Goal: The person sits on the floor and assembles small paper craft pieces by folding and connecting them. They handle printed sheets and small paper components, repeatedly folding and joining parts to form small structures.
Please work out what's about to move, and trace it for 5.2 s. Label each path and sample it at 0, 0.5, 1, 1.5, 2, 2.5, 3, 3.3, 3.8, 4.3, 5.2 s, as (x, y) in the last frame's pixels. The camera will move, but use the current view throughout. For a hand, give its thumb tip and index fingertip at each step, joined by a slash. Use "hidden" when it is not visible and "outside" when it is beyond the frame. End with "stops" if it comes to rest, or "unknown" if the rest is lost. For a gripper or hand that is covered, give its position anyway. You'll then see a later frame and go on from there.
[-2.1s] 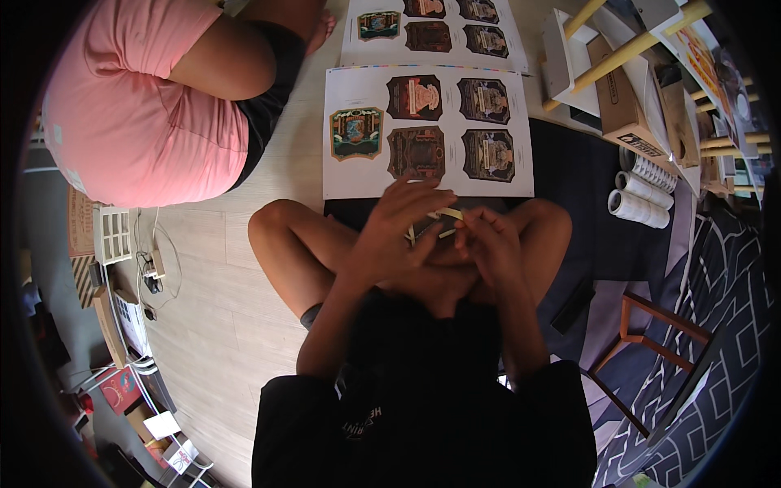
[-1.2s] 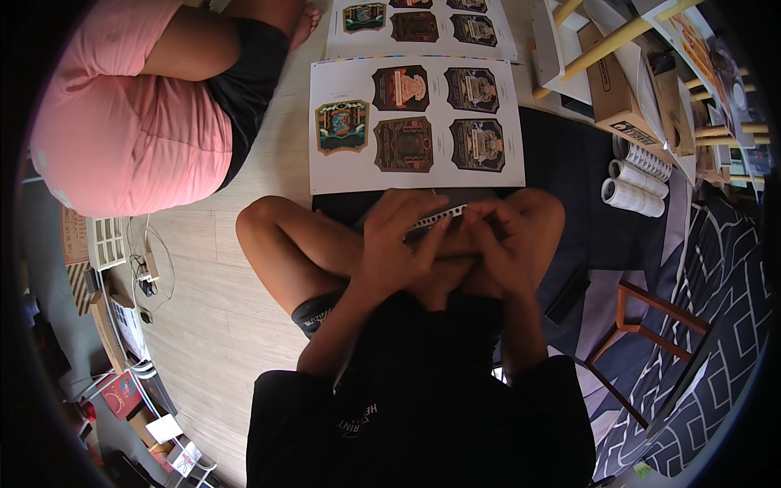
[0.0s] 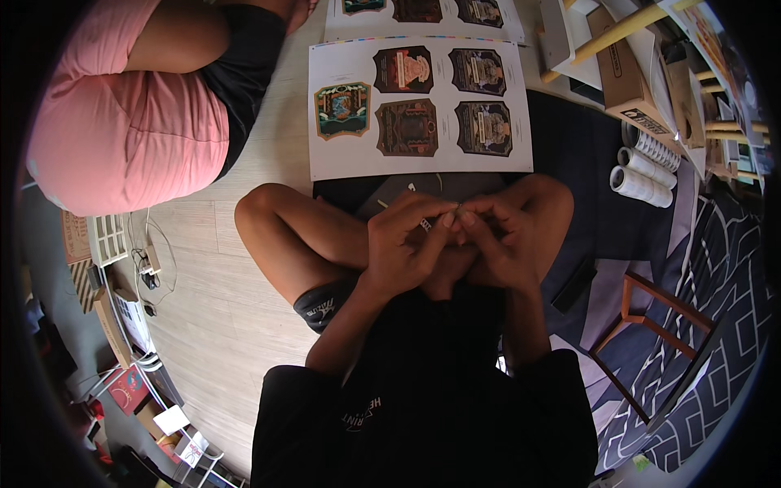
white paper strip with black dots: (430, 223) (447, 214) (456, 210) (458, 207) (432, 196) (415, 187) (408, 187) (412, 189) (422, 196) (436, 218) (491, 170)
left hand: (450, 216)/(454, 203) (447, 218)/(452, 204) (446, 217)/(453, 204) (446, 215)/(453, 203) (420, 186)/(425, 187) (389, 173)/(399, 172) (382, 173)/(392, 171) (401, 184)/(403, 181) (424, 199)/(419, 195) (433, 195)/(442, 198) (491, 175)/(490, 173)
right hand: (462, 217)/(455, 211) (463, 216)/(456, 210) (465, 217)/(456, 208) (464, 217)/(457, 206) (457, 219)/(455, 210) (456, 225)/(456, 219) (461, 234)/(457, 228) (459, 225)/(468, 212) (416, 209)/(428, 192) (425, 228)/(417, 233) (566, 204)/(573, 199)

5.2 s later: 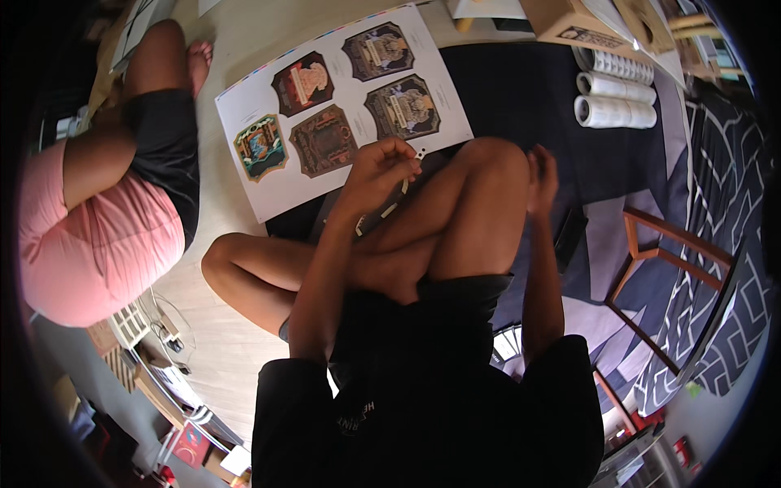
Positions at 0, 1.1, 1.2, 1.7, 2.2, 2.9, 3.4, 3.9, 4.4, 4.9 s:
white paper strip with black dots: (415, 159) (456, 141) (457, 142) (459, 143) (460, 139) (451, 134) (446, 131) (411, 171) (345, 205) (277, 229)
left hand: (415, 165)/(415, 163) (451, 146)/(454, 144) (453, 145)/(455, 144) (457, 144)/(455, 146) (460, 138)/(457, 142) (460, 137)/(445, 132) (456, 134)/(443, 128) (411, 182)/(409, 172) (346, 211)/(344, 209) (283, 220)/(282, 213)
right hand: (529, 159)/(537, 150) (473, 136)/(470, 137) (474, 136)/(471, 138) (476, 140)/(472, 140) (480, 136)/(475, 133) (480, 135)/(476, 135) (470, 133)/(479, 136) (436, 160)/(434, 152) (360, 204)/(361, 203) (307, 211)/(305, 208)

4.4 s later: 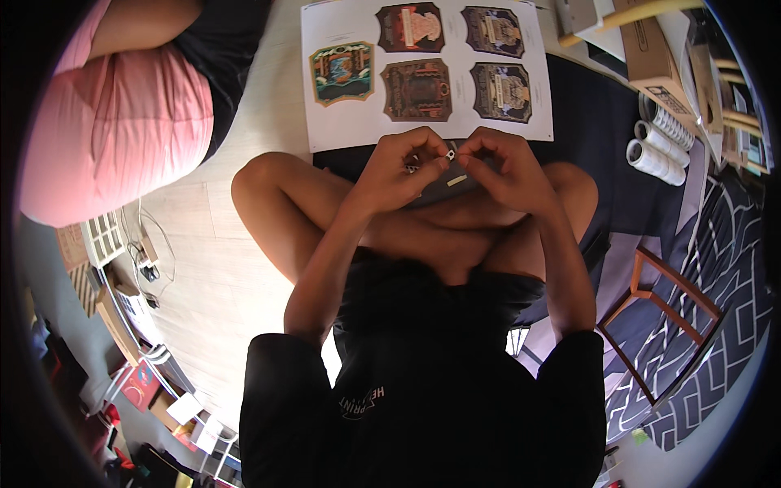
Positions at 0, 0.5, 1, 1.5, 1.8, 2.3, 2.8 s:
white paper strip with black dots: (444, 157) (350, 161) hidden hidden hidden hidden (290, 130)
left hand: (444, 163)/(441, 160) (363, 152)/(363, 143) (298, 147)/(284, 118) (312, 149)/(298, 115) (310, 149)/(297, 118) (310, 147)/(296, 114) (295, 120)/(280, 98)
right hand: (463, 161)/(462, 161) (403, 149)/(400, 145) (338, 145)/(331, 145) (335, 145)/(332, 142) (334, 145)/(333, 142) (329, 143)/(335, 135) (323, 148)/(336, 124)

